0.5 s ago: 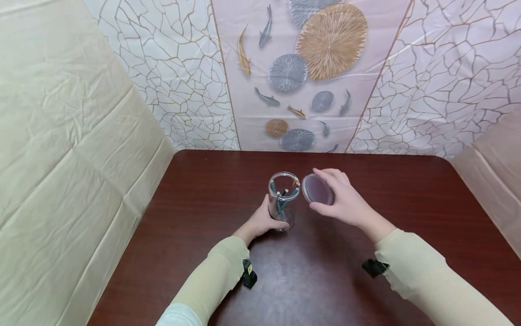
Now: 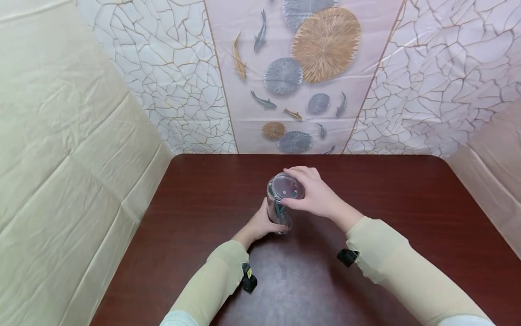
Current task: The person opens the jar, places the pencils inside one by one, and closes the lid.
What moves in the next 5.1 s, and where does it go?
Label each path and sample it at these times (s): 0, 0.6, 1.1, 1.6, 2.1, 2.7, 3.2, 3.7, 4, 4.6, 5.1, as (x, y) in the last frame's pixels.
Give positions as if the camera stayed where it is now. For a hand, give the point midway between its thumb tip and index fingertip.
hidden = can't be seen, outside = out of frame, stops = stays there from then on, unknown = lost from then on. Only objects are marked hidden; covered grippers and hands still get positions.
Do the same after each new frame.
right hand: (288, 186) (284, 185) (286, 189) (292, 197) (296, 184) (285, 192) (303, 195) (286, 191) (290, 192) (290, 190) (292, 197)

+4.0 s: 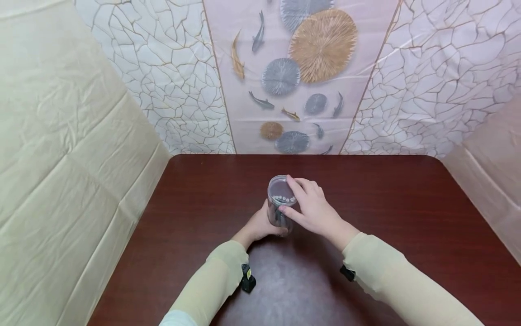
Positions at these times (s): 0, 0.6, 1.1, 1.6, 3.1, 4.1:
right hand: (288, 191) (287, 189) (289, 196) (296, 181) (285, 192) (285, 192)

